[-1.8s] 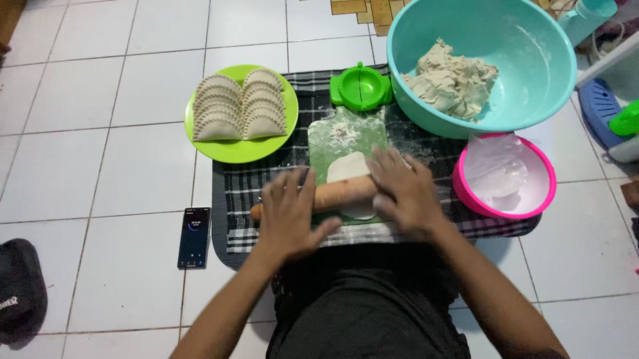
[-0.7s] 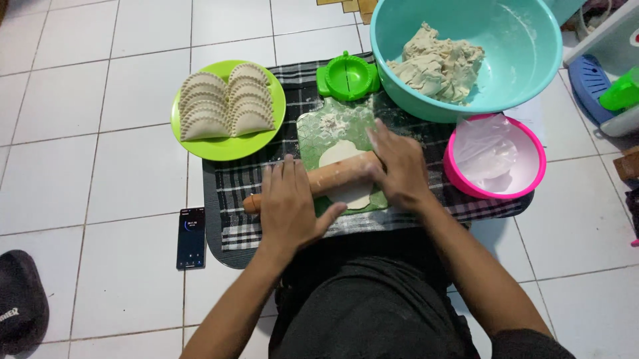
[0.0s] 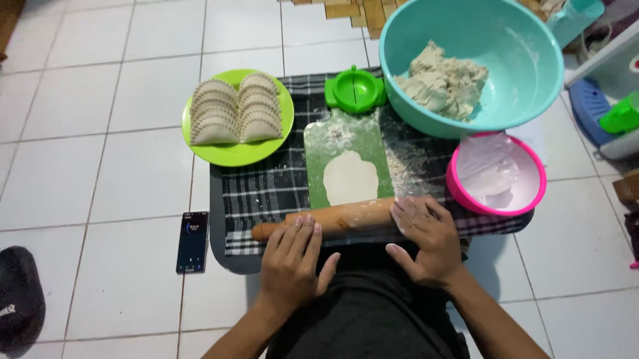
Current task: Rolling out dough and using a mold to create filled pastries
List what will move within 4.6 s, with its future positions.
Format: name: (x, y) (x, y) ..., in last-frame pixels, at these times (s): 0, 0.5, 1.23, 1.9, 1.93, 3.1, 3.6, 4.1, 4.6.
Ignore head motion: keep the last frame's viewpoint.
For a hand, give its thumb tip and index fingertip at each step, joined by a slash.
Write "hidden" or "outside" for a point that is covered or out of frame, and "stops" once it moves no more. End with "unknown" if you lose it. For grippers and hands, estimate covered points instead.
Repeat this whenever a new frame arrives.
wooden rolling pin: (342, 218) (340, 187) (334, 174) (311, 138) (310, 134) (315, 142) stops
left hand: (337, 252)/(319, 227) (323, 183)/(308, 183) (325, 174)/(308, 175) (308, 158)/(295, 166) (307, 155)/(297, 164) (307, 155)/(319, 158) stops
right hand: (388, 245)/(390, 211) (370, 171)/(366, 145) (351, 149)/(347, 120) (363, 156)/(365, 149) (358, 159)/(360, 152) (348, 167)/(337, 164) (341, 163)/(336, 159) (341, 165)/(339, 164) (343, 163)/(340, 163)

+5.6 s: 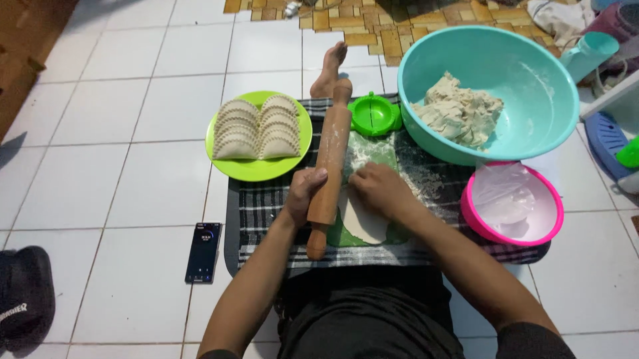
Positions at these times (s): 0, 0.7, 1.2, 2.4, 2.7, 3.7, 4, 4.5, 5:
wooden rolling pin: (329, 165) (329, 164) (331, 164) (330, 164) (330, 165) (327, 162) (312, 158) (317, 162) (344, 181)
flat dough piece for a pastry: (363, 210) (365, 211) (366, 212) (365, 216) (365, 217) (386, 230) (379, 190) (364, 200) (364, 200)
left hand: (323, 175)/(331, 179) (325, 173)/(332, 178) (327, 172)/(333, 179) (325, 171)/(332, 178) (326, 172)/(335, 178) (320, 170)/(329, 176) (305, 165)/(320, 172) (314, 174)/(318, 181) (341, 199)/(335, 177)
right hand: (358, 183)/(356, 181) (360, 182)/(360, 181) (358, 184)/(357, 175) (368, 181)/(367, 186) (354, 204)/(352, 187) (399, 205)/(395, 202) (380, 168)/(378, 172) (402, 171)/(403, 162) (364, 147)/(367, 144)

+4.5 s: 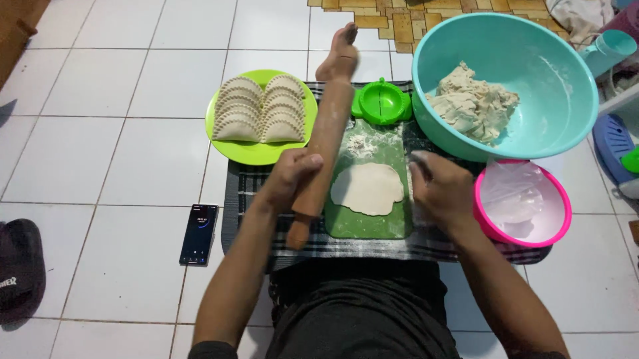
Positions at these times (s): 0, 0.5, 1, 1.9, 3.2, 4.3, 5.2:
wooden rolling pin: (323, 149) (358, 172) (372, 208) (372, 195) (377, 209) (374, 206) (379, 175)
left hand: (320, 161)/(323, 168) (345, 188)/(340, 165) (363, 212)/(341, 180) (361, 182)/(328, 166) (370, 238)/(338, 177) (367, 217)/(328, 171) (342, 157)/(325, 129)
right hand: (412, 163)/(413, 154) (372, 136)/(375, 133) (392, 199)/(391, 175) (396, 158)/(401, 125) (378, 223)/(384, 183) (399, 185)/(398, 152) (382, 127)/(377, 101)

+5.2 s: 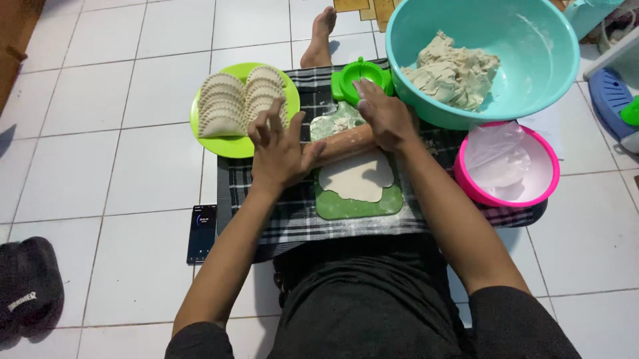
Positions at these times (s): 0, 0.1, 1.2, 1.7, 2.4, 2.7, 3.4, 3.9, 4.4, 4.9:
wooden rolling pin: (339, 146) (341, 144) (336, 154) (295, 154) (292, 165) stops
flat dough piece for a pastry: (355, 172) (355, 172) (355, 172) (349, 172) (352, 172) (351, 171) (349, 174) (348, 175) (345, 178) (349, 185)
green pastry mold: (360, 81) (360, 81) (360, 81) (360, 81) (360, 81) (360, 81) (363, 81) (363, 88) (335, 78) (315, 115)
left hand: (321, 140)/(301, 114) (320, 142)/(299, 117) (329, 183)/(312, 172) (307, 162)/(284, 181) (328, 137)/(303, 130) (345, 100)/(324, 100) (328, 66)/outside (338, 66)/(333, 66) (321, 63)/(306, 6) (289, 109)/(288, 102)
right hand: (359, 105)/(352, 81) (361, 104)/(354, 82) (388, 144)/(396, 126) (351, 163)/(360, 140) (356, 143)/(363, 139) (353, 145)/(362, 144) (355, 154)/(365, 150) (356, 162)/(365, 158) (362, 173)/(361, 168) (367, 183)/(364, 180)

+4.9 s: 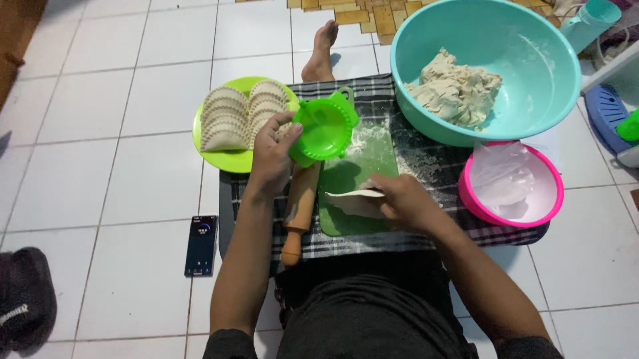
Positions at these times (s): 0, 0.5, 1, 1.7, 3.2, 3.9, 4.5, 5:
flat dough piece for a pastry: (357, 201) (366, 187) (334, 117) (330, 137) (304, 165) (295, 182) (297, 178) (315, 166)
green pastry mold: (323, 129) (324, 132) (323, 139) (340, 125) (309, 173) (296, 183) (297, 178) (318, 170)
left hand: (297, 123)/(295, 115) (300, 129)/(306, 122) (302, 131)/(311, 118) (288, 123)/(313, 119) (271, 141)/(311, 156) (271, 142)/(296, 155) (256, 139)/(297, 156) (275, 156)/(323, 138)
right hand: (374, 198)/(371, 195) (385, 176)/(381, 179) (341, 135)/(332, 108) (356, 124)/(363, 110) (300, 195)/(320, 173) (297, 215)/(309, 172) (302, 191)/(309, 188) (319, 184)/(333, 158)

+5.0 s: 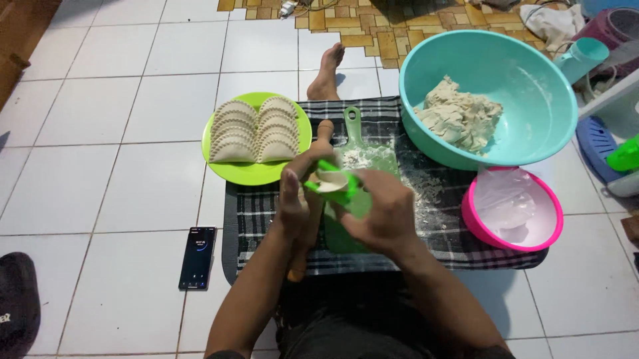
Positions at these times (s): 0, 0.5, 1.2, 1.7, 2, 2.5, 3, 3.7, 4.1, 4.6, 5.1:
flat dough piece for a pastry: (332, 182) (330, 151) (334, 154) hidden hidden hidden hidden hidden (338, 163) (347, 163) (404, 177)
green pastry mold: (334, 186) (330, 154) (336, 158) (339, 170) (348, 170) (357, 169) (367, 165) (353, 148) (349, 158) (344, 154) (357, 112)
excess dough scrap: hidden hidden (374, 147) (358, 165) (376, 160) (502, 103) (468, 103) hidden hidden hidden hidden
left hand: (294, 171)/(338, 156) (332, 172)/(318, 151) (347, 172)/(330, 136) (354, 176)/(348, 138) (357, 179)/(350, 143) (361, 184)/(352, 154) (368, 175)/(350, 123) (359, 172)/(350, 164) (313, 151)/(320, 176) (325, 154)/(323, 177) (336, 97)/(340, 100)
right hand: (332, 200)/(348, 176) (354, 169)/(350, 163) (387, 155)/(377, 155) (340, 171)/(356, 153) (362, 155)/(369, 150) (501, 94)/(500, 83) (451, 117)/(454, 106) (363, 170)/(369, 163) (382, 147)/(380, 138) (345, 162)/(346, 154) (400, 174)/(401, 169)

